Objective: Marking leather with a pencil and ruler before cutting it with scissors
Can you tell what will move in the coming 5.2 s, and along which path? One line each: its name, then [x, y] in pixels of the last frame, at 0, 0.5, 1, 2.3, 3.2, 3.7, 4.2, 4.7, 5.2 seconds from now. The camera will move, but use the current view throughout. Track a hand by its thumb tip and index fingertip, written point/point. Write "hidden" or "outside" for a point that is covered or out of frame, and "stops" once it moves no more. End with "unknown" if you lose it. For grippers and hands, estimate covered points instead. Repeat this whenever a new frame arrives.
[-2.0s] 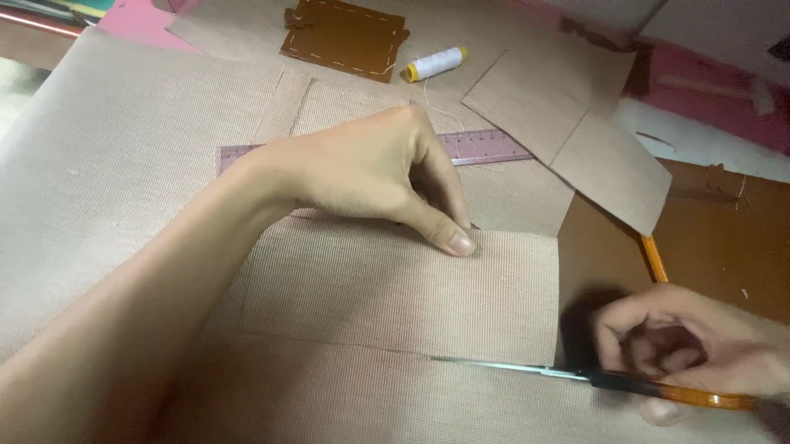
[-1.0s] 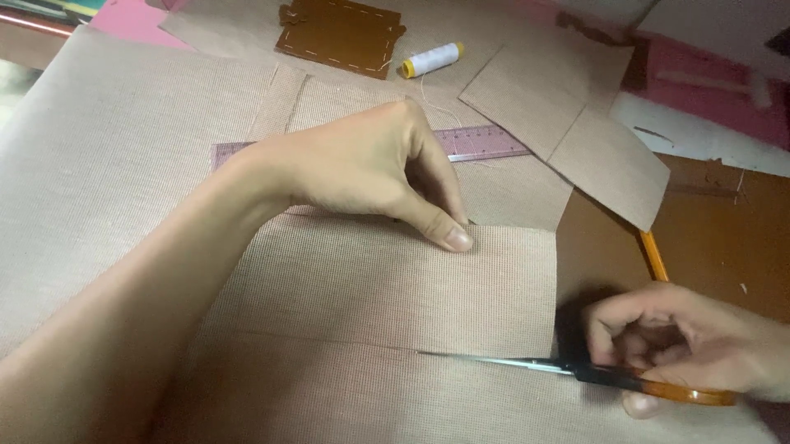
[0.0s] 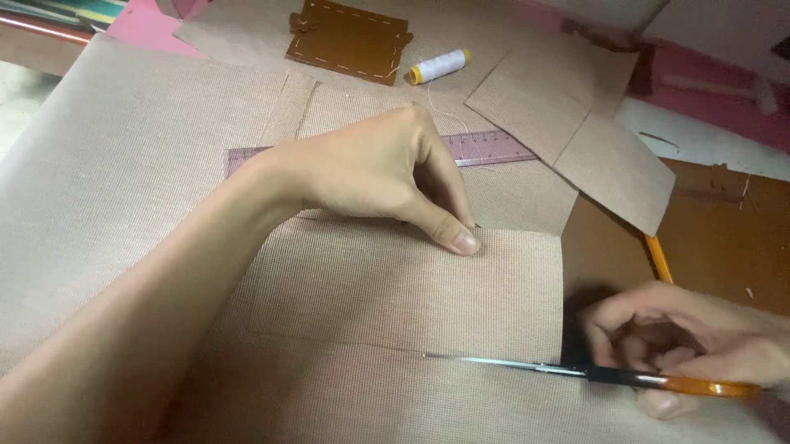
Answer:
orange-handled scissors: [595, 374] [566, 368] [565, 369] [573, 366] [557, 364] [551, 364] [555, 365] [559, 366] [537, 364]
right hand: [645, 409]/[610, 375] [605, 405]/[586, 376] [596, 398]/[599, 381] [612, 377]/[615, 376] [592, 396]/[594, 378] [578, 403]/[593, 378] [581, 409]/[602, 379] [579, 408]/[596, 377] [568, 402]/[561, 356]

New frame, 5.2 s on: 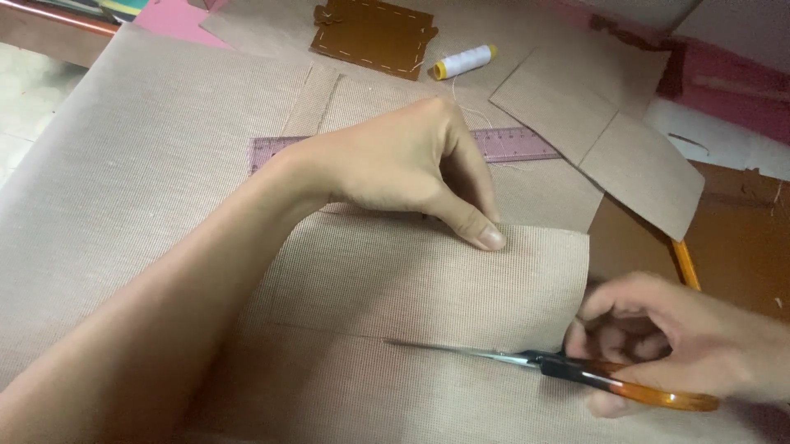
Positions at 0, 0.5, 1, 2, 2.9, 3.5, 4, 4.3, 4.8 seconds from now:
left hand: [497, 251]/[497, 241] [497, 249]/[497, 241] [498, 251]/[496, 241] [492, 223]/[490, 223] [489, 265]/[492, 250] [484, 261]/[486, 244] stops
right hand: [584, 406]/[578, 360] [587, 413]/[586, 381] [584, 409]/[602, 386] [590, 397]/[616, 377] [592, 399]/[586, 344] [599, 397]/[586, 325] [588, 400]/[579, 383] [593, 397]/[592, 377] [594, 397]/[597, 374]

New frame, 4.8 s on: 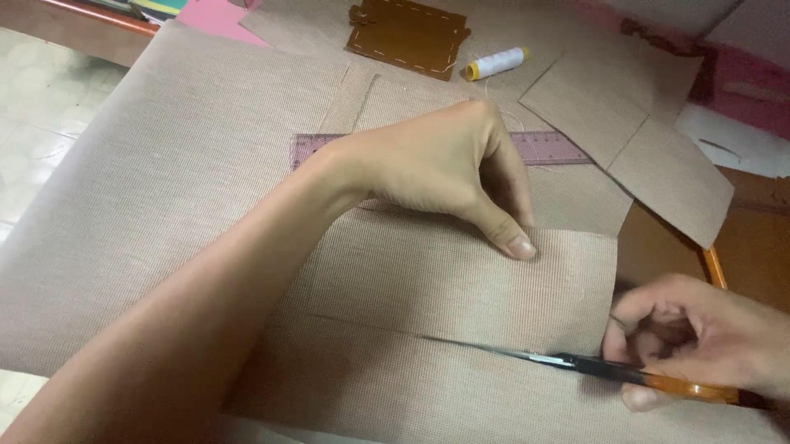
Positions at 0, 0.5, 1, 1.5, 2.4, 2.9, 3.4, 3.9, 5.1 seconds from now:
orange-handled scissors: [586, 365] [588, 366] [588, 365] [547, 362] [543, 364] [545, 364] [551, 361] [546, 357] [533, 353]
large beige leather sheet: [416, 277] [416, 277] [415, 277] [414, 276] [414, 274] [412, 274] [412, 274] [411, 275] [369, 269]
right hand: [616, 402]/[619, 379] [620, 398]/[612, 382] [631, 384]/[621, 345] [581, 387]/[577, 317] [569, 397]/[552, 365] [566, 396]/[572, 389] [572, 389]/[566, 386] [570, 379]/[564, 340] [551, 369]/[566, 265]

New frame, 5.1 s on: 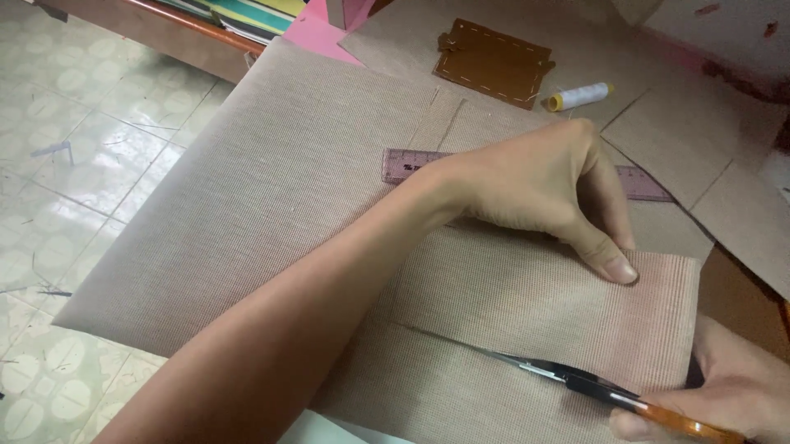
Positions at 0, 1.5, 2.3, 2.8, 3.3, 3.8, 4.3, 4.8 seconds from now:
orange-handled scissors: [585, 385] [599, 381] [568, 370] [569, 371] [572, 371] [559, 365] [543, 364] [549, 363]
right hand: [608, 403]/[625, 299] [625, 402]/[614, 300] [591, 405]/[545, 377] [589, 403]/[563, 371] [590, 404]/[590, 388] [576, 405]/[655, 394] [561, 402]/[509, 350] [572, 407]/[527, 379]

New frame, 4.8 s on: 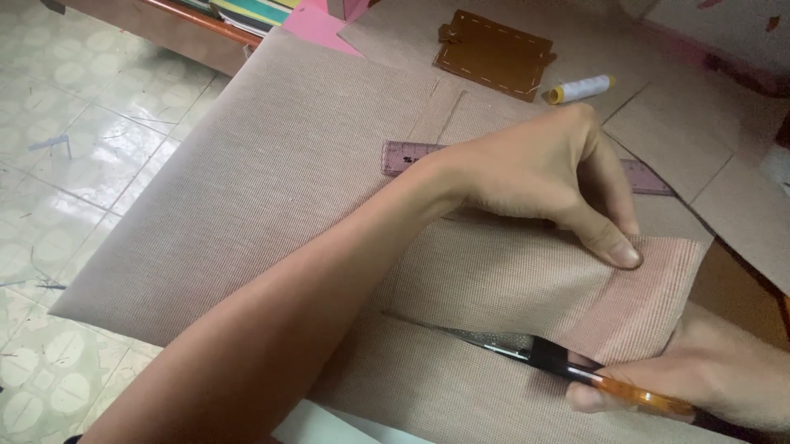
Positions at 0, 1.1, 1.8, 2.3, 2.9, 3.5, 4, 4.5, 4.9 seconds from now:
orange-handled scissors: [551, 356] [561, 359] outside outside [726, 285] [698, 295] [735, 293] [778, 298] [783, 304]
large beige leather sheet: [451, 270] [451, 271] [436, 281] [439, 277] [437, 273] [408, 277] stops
thin leather offcut strip: hidden hidden hidden hidden hidden [691, 282] [732, 260] hidden hidden
left hand: [630, 271]/[635, 251] [630, 268]/[636, 252] [637, 270]/[639, 256] [643, 292]/[641, 272] [637, 291]/[632, 271] [658, 272]/[665, 256] [678, 241]/[615, 229] outside outside
right hand: [574, 400]/[528, 372] [580, 400]/[566, 395] [766, 407]/[777, 409] outside [692, 337]/[691, 328] [657, 334]/[697, 346] [696, 317]/[716, 341] [741, 321]/[736, 338] [739, 324]/[747, 353]

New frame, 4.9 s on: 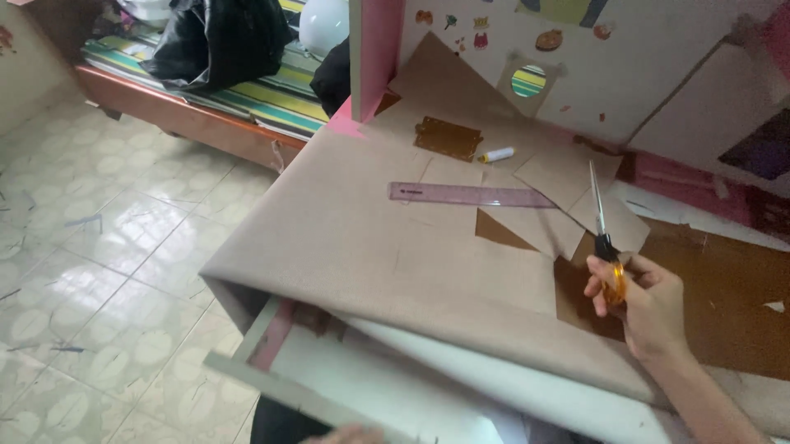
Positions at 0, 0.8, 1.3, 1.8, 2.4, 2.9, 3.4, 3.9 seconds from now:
orange-handled scissors: [605, 248] [603, 250] [597, 250] [576, 254] [519, 178] [522, 167] stops
white and pink desk drawer: [358, 395] [336, 373] stops
left hand: [391, 441]/[391, 425] [301, 389]/[313, 339] [278, 210]/[275, 175] [290, 188]/[255, 163] [294, 192]/[259, 173] [297, 191]/[263, 175] [302, 186]/[265, 181] [301, 194]/[269, 181]
right hand: [589, 263]/[598, 281] [588, 267]/[597, 288] [585, 268]/[598, 290] [568, 270]/[583, 293] [509, 197]/[514, 205] [514, 186]/[519, 201] [512, 181]/[518, 196] [513, 186]/[519, 203]

